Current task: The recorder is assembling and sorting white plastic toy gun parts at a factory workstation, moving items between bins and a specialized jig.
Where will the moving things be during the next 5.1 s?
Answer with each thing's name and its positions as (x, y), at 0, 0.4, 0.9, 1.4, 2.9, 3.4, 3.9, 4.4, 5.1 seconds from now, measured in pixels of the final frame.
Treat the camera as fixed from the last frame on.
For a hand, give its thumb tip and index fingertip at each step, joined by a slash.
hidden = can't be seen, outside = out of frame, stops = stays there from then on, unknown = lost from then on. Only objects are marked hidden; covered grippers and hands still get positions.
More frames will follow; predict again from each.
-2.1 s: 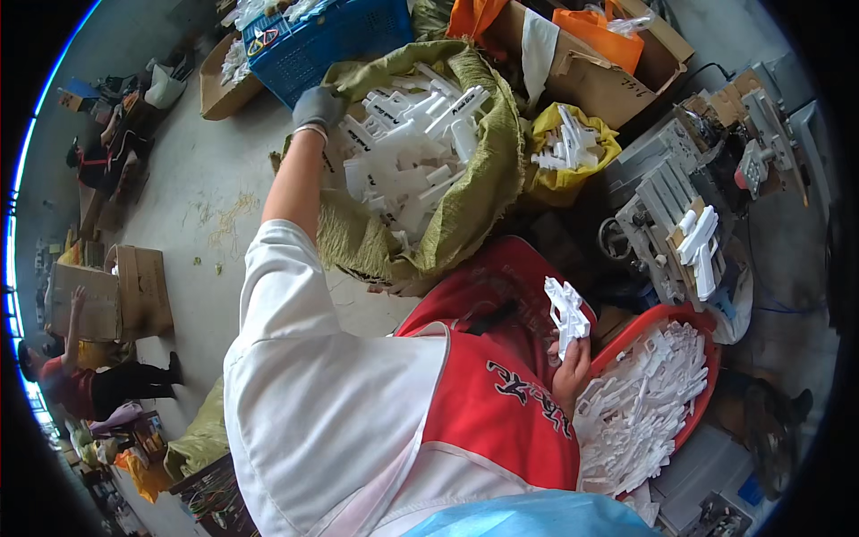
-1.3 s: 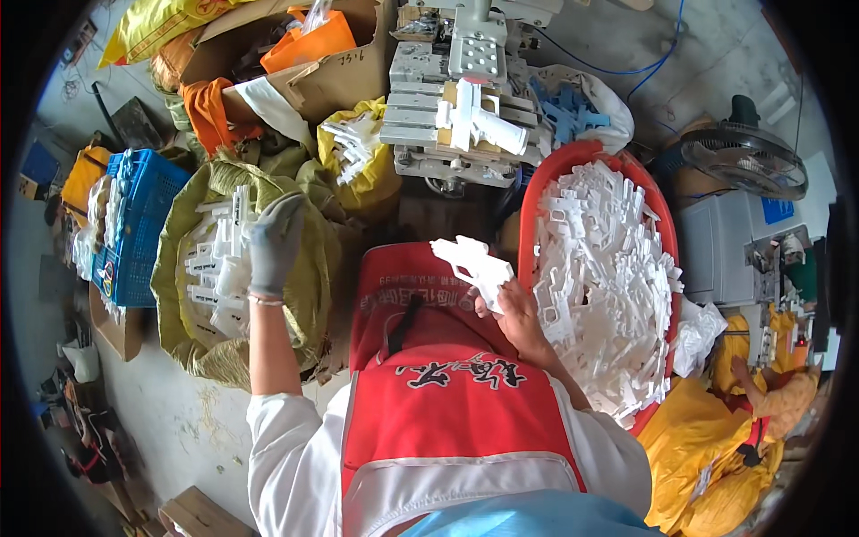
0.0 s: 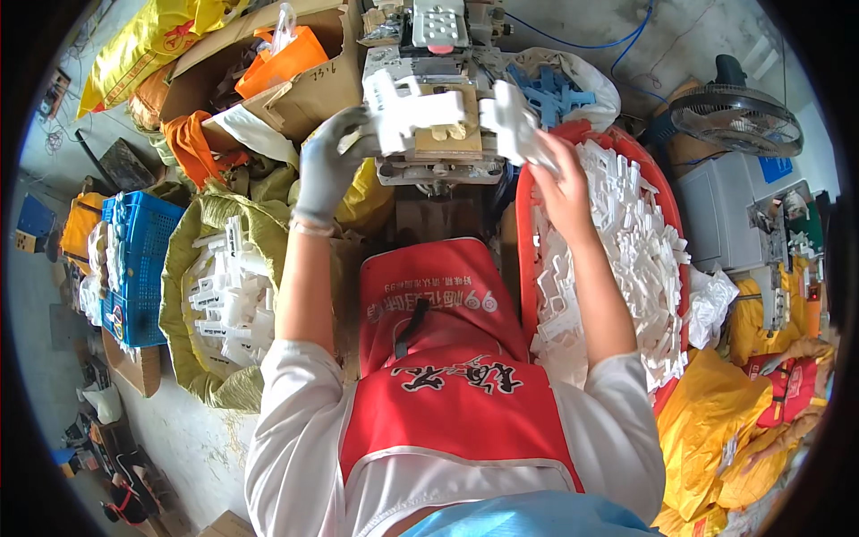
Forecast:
white plastic toy gun shell: (407, 110) (308, 196) hidden hidden hidden hidden hidden hidden hidden
white plastic toy gun shell: (514, 125) (455, 120) (458, 122) (458, 122) (458, 122) (330, 166) (239, 263) hidden hidden
white plastic toy gun shell: hidden hidden hidden (576, 211) (567, 213) (457, 114) (456, 124) stops
white plastic toy gun shell: hidden hidden hidden hidden hidden hidden hidden (572, 214) (460, 273)
left hand: (370, 139)/(362, 118) (286, 237)/(276, 221) (193, 324)/(185, 319) (347, 267)/(352, 251) (418, 134)/(419, 103) (307, 202)/(300, 183) (222, 299)/(211, 286) (301, 276)/(297, 257) (442, 272)/(450, 259)
right hand: (534, 164)/(540, 134) (484, 145)/(473, 116) (596, 274)/(601, 272) (582, 236)/(588, 223) (575, 250)/(572, 225) (491, 140)/(487, 110) (564, 203)/(565, 190) (583, 246)/(577, 232) (490, 302)/(487, 267)

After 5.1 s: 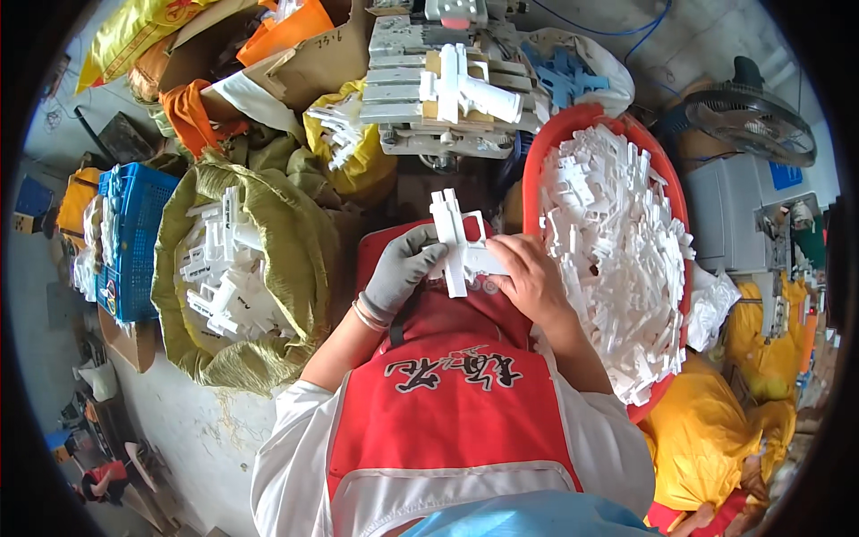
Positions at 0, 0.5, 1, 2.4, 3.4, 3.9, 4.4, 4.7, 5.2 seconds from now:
white plastic toy gun shell: (467, 86) (467, 86) (467, 86) (219, 250) hidden hidden hidden hidden hidden
white plastic toy gun shell: (463, 247) (548, 208) (587, 195) (467, 89) (467, 89) (467, 89) (467, 89) (376, 123) (267, 201)
white plastic toy gun shell: hidden hidden hidden hidden (615, 205) (593, 206) (609, 156) (486, 81) (467, 91)
left hand: (445, 246)/(453, 233) (396, 132)/(396, 110) (426, 98)/(422, 70) (235, 269)/(220, 246) (311, 216)/(308, 193) (400, 109)/(395, 78) (418, 92)/(413, 64) (346, 152)/(333, 124) (242, 245)/(227, 224)
right hand: (493, 281)/(492, 243) (562, 247)/(551, 219) (586, 238)/(588, 205) (554, 226)/(555, 201) (628, 229)/(620, 218) (597, 244)/(591, 221) (605, 193)/(601, 169) (519, 112)/(516, 78) (552, 139)/(552, 119)

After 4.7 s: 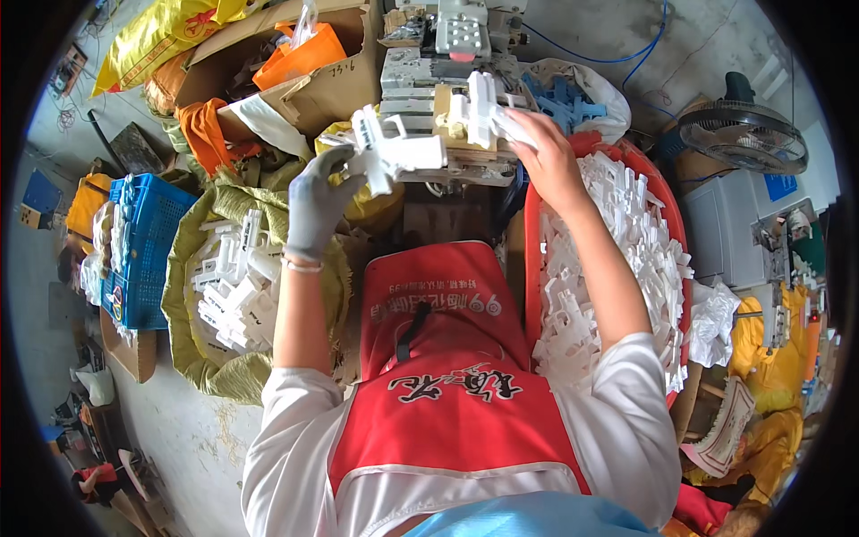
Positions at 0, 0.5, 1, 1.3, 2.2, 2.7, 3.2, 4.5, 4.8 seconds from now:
white plastic toy gun shell: (389, 152) (284, 221) (271, 255) hidden hidden hidden hidden hidden hidden
white plastic toy gun shell: (489, 114) (472, 123) (472, 123) (472, 123) (472, 123) (472, 123) (460, 108) (222, 278) hidden
white plastic toy gun shell: hidden hidden hidden (567, 237) (525, 262) (468, 335) (587, 201) (471, 122) (471, 122)
left hand: (359, 179)/(347, 152) (256, 262)/(243, 241) (261, 262)/(252, 242) (365, 261)/(365, 241) (414, 224)/(412, 203) (408, 135)/(406, 109) (411, 125)/(409, 102) (238, 292)/(224, 276) (377, 269)/(375, 251)
right hand: (520, 142)/(516, 110) (550, 167)/(550, 149) (562, 251)/(555, 238) (583, 239)/(581, 228) (551, 280)/(524, 264) (498, 361)/(482, 317) (587, 232)/(591, 203) (550, 256)/(555, 235) (586, 252)/(598, 232)

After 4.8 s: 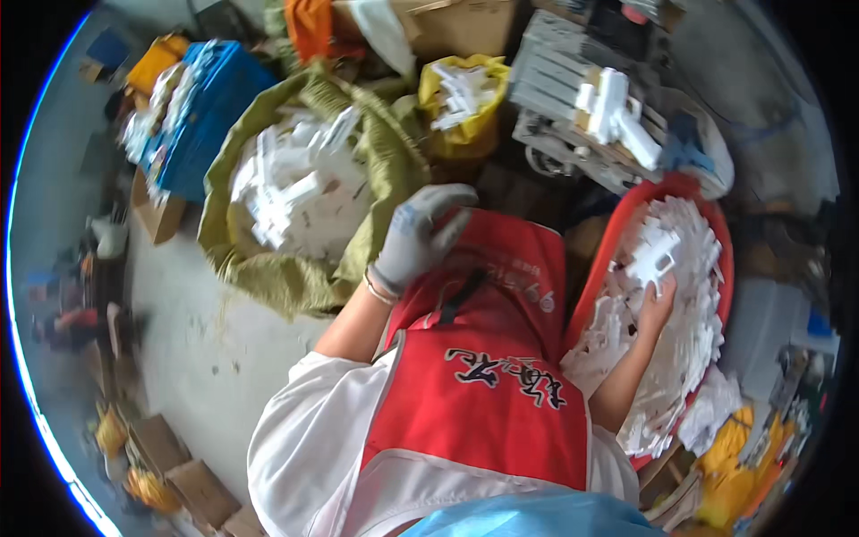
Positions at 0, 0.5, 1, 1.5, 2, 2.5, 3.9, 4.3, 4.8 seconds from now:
white plastic toy gun shell: (619, 115) (619, 115) (619, 115) (619, 115) (471, 111) (355, 150) hidden hidden hidden
white plastic toy gun shell: (652, 256) (553, 259) (651, 261) (691, 250) (620, 107) (617, 117) (623, 122) stops
white plastic toy gun shell: hidden hidden hidden hidden hidden hidden (619, 242) (667, 259) (688, 238)
left hand: (464, 217)/(470, 198) (528, 257)/(537, 237) (528, 110)/(532, 89) (571, 102)/(578, 76) (411, 139)/(412, 113) (317, 191)/(309, 168) (574, 295)/(600, 257) (569, 166)/(580, 141) (569, 106)/(580, 84)
right hand: (643, 285)/(661, 272) (551, 299)/(573, 265) (646, 299)/(638, 268) (671, 287)/(674, 259) (633, 143)/(635, 110) (639, 157)/(643, 121) (584, 280)/(621, 250) (651, 292)/(666, 270) (674, 262)/(685, 240)

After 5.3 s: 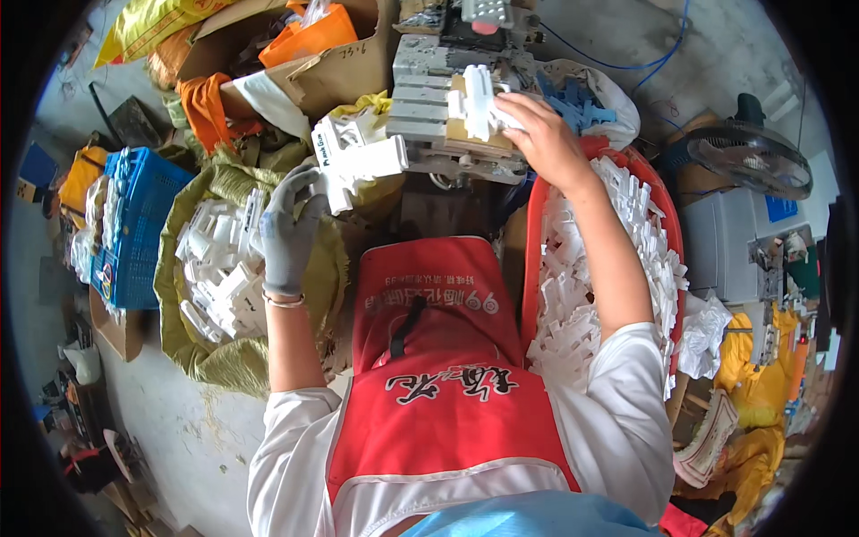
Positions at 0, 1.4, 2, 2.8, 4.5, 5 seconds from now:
white plastic toy gun shell: hidden hidden (506, 244) (597, 209) (495, 119) (495, 119)
white plastic toy gun shell: hidden hidden hidden hidden (568, 259) (479, 269)
left hand: (320, 199)/(316, 174) (399, 258)/(406, 243) (479, 266)/(485, 257) (450, 120)/(452, 93) (382, 260)/(380, 234) (454, 266)/(463, 251)
right hand: (511, 130)/(501, 100) (586, 271)/(582, 259) (518, 277)/(538, 247) (600, 247)/(593, 223) (585, 268)/(592, 249) (496, 301)/(508, 267)

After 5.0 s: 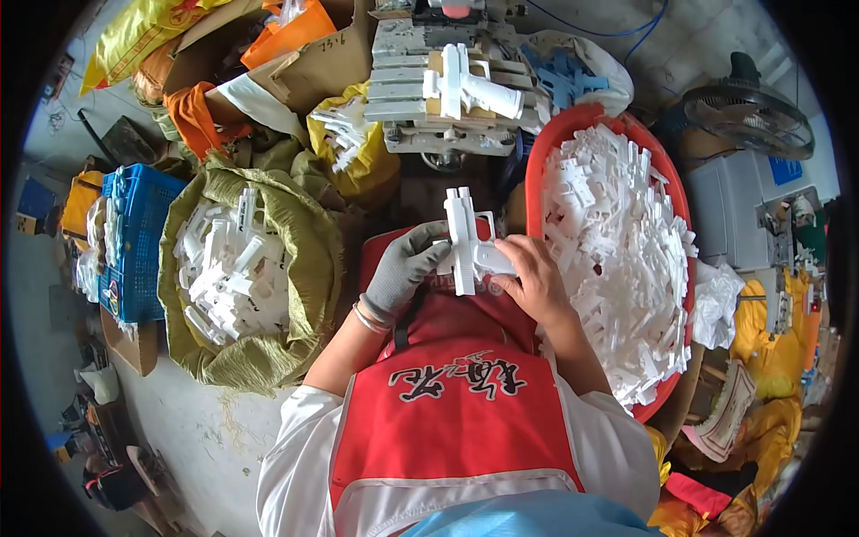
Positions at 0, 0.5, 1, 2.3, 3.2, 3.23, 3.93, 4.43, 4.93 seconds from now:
white plastic toy gun shell: (471, 246) (525, 212) (570, 197) (468, 87) (468, 87) (468, 87) (468, 87) (468, 87) (328, 159)
white plastic toy gun shell: hidden hidden hidden hidden (491, 215) (496, 216) (550, 216) (591, 180) (461, 81)
left hand: (446, 245)/(454, 229) (386, 143)/(387, 132) (427, 97)/(422, 68) (189, 296)/(175, 288) (473, 236)/(483, 235) (476, 238)/(486, 240) (400, 109)/(397, 88) (418, 90)/(411, 69) (299, 195)/(287, 180)
right hand: (494, 278)/(501, 242) (540, 251)/(529, 226) (581, 235)/(570, 212) (608, 289)/(611, 267) (533, 237)/(506, 208) (516, 254)/(501, 214) (563, 236)/(551, 214) (586, 214)/(591, 180) (486, 105)/(477, 76)

